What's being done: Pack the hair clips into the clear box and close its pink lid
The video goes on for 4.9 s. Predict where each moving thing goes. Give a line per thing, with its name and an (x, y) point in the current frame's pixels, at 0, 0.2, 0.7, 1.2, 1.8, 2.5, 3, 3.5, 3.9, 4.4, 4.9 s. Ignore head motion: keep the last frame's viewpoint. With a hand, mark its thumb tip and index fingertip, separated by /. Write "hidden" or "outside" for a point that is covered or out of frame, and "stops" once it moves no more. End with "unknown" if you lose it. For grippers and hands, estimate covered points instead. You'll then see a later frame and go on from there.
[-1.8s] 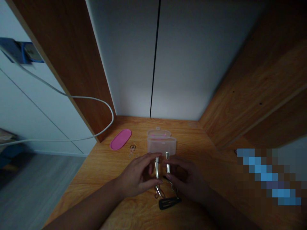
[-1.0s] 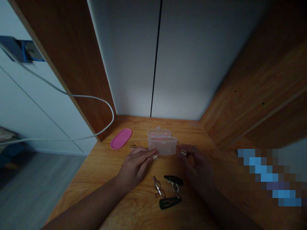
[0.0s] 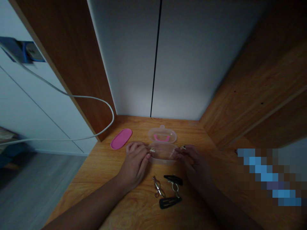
straight silver hair clip: (153, 151) (158, 155) (157, 155) (160, 157) (160, 157) (160, 157) hidden hidden hidden hidden hidden
straight silver hair clip: (183, 148) (179, 154) (176, 154) hidden hidden hidden hidden hidden hidden hidden hidden
black snap hair clip: (170, 203) (170, 203) (170, 203) (170, 203) (170, 203) (170, 203) (170, 203) (170, 203) (172, 207) (164, 182) (157, 180)
black snap hair clip: (174, 180) (174, 180) (174, 180) (174, 180) (171, 179) (173, 179) (176, 176) (177, 173) (177, 173) (179, 165) (171, 169)
looped metal hair clip: (158, 188) (158, 188) (158, 188) (158, 188) (158, 188) (160, 191) (161, 190) (160, 178) hidden hidden hidden
left hand: (148, 154)/(153, 157) (152, 157)/(158, 152) (155, 157)/(157, 155) (157, 164)/(157, 161) (152, 157)/(153, 154) (156, 192)/(162, 185) (159, 193)/(159, 187) (161, 194)/(155, 188) (167, 218)/(162, 203) (158, 183)/(160, 185) (159, 180)/(153, 185)
right hand: (178, 154)/(175, 153) (177, 156)/(173, 154) (175, 157)/(173, 153) (178, 156)/(174, 151) (172, 175)/(168, 173) (178, 183)/(176, 182) (176, 177)/(175, 180) (175, 173)/(178, 176) (175, 172)/(178, 177) (178, 165)/(174, 166) (176, 176)/(170, 174)

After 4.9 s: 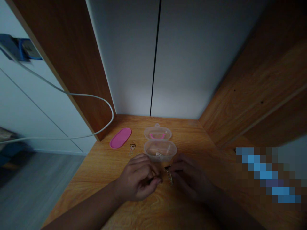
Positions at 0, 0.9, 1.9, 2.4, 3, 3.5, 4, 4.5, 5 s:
black snap hair clip: (156, 180) (156, 168) (157, 172) (157, 171) (156, 165) (158, 159) (156, 158) (155, 169) (158, 168)
black snap hair clip: (170, 168) (172, 175) (165, 171) (163, 169) (166, 165) (170, 161) (171, 158) (174, 162) (173, 163)
left hand: (158, 179)/(152, 184) (160, 179)/(163, 177) (164, 190)/(166, 161) (164, 192)/(164, 156) (159, 178)/(157, 147) (156, 174)/(165, 163) (154, 167)/(161, 163) (156, 171)/(165, 167) (155, 170)/(157, 169)
right hand: (175, 175)/(170, 173) (173, 174)/(169, 169) (167, 178)/(168, 154) (165, 178)/(165, 158) (168, 171)/(166, 161) (173, 168)/(167, 164) (170, 168)/(168, 162) (174, 167)/(166, 157) (174, 162)/(170, 165)

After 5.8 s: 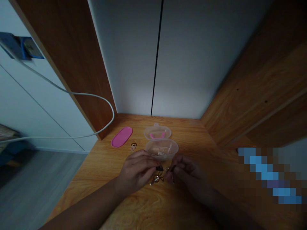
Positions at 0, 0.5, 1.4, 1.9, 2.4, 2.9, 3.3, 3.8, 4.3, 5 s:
black snap hair clip: (158, 169) (156, 168) (160, 164) (158, 169) (159, 165) (161, 160) (159, 154) (157, 149) (154, 147) (154, 147)
black snap hair clip: (174, 169) (172, 172) (167, 168) (169, 169) (167, 165) (168, 159) (165, 153) (163, 153) hidden hidden
left hand: (155, 167)/(160, 166) (152, 170)/(162, 169) (164, 181)/(166, 171) (160, 175)/(160, 173) (156, 169)/(159, 164) (155, 164)/(159, 160) (152, 156)/(154, 156) (149, 151)/(153, 147) (149, 152)/(151, 149) (158, 186)/(153, 183)
right hand: (174, 169)/(173, 170) (173, 171)/(174, 172) (167, 169)/(169, 169) (167, 172)/(166, 168) (171, 170)/(167, 166) (173, 162)/(170, 159) (174, 159)/(174, 149) (172, 159)/(169, 146) (176, 155)/(176, 147) (169, 175)/(177, 182)

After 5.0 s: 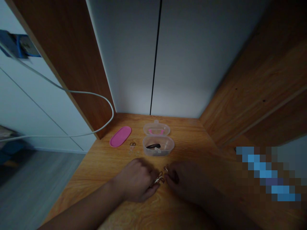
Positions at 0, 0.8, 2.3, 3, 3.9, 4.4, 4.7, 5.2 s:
looped metal hair clip: (159, 178) (161, 170) (154, 164) (156, 160) (145, 148) (153, 147) stops
looped metal hair clip: (167, 171) (174, 154) (169, 163) (168, 161) (164, 145) (157, 147) stops
left hand: (157, 185)/(152, 183) (161, 176)/(160, 170) (159, 179)/(150, 168) (160, 175)/(152, 168) (144, 145)/(139, 133) (135, 145)/(141, 141) (133, 147)/(131, 142) (136, 148)/(133, 142)
right hand: (168, 174)/(175, 181) (175, 154)/(173, 161) (166, 178)/(170, 169) (163, 172)/(167, 169) (176, 153)/(176, 143) (178, 150)/(175, 148) (177, 151)/(174, 149) (176, 151)/(173, 150)

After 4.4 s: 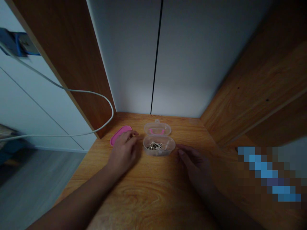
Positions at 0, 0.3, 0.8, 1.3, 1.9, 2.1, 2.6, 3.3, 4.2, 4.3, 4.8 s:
pink oval lid: (121, 135) (121, 135) (121, 135) (123, 134) (122, 132) (122, 132) (123, 133) (131, 129) (163, 142) (162, 142) (160, 143)
left hand: (136, 144)/(142, 141) (134, 146)/(132, 141) (137, 148)/(133, 141) (135, 145)/(134, 131) (127, 140)/(132, 135) (127, 141)/(132, 135) (129, 142)/(135, 136) (132, 135)/(131, 125) (145, 150)/(152, 145) stops
right hand: (180, 150)/(177, 147) (178, 151)/(176, 149) (178, 151)/(175, 149) (178, 151)/(175, 150) (178, 151)/(175, 150) (178, 151)/(175, 150) (179, 151)/(175, 150) (180, 151)/(176, 150) (176, 149)/(175, 146) (175, 150)/(173, 145) (174, 150)/(171, 146)

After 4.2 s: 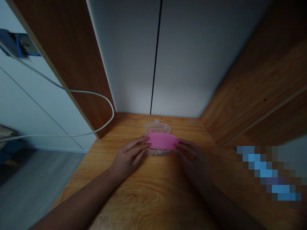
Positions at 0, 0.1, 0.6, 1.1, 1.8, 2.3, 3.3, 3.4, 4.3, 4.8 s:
left hand: (144, 150)/(151, 145) (145, 151)/(150, 145) (145, 150)/(150, 147) (147, 152)/(147, 150) (144, 151)/(148, 147) (135, 151)/(136, 148) (137, 145)/(137, 147) (137, 144)/(137, 147) (132, 151)/(132, 150) (135, 151)/(137, 150)
right hand: (175, 149)/(174, 146) (174, 149)/(173, 145) (173, 150)/(170, 146) (175, 155)/(169, 143) (174, 157)/(169, 141) (176, 153)/(173, 140) stops

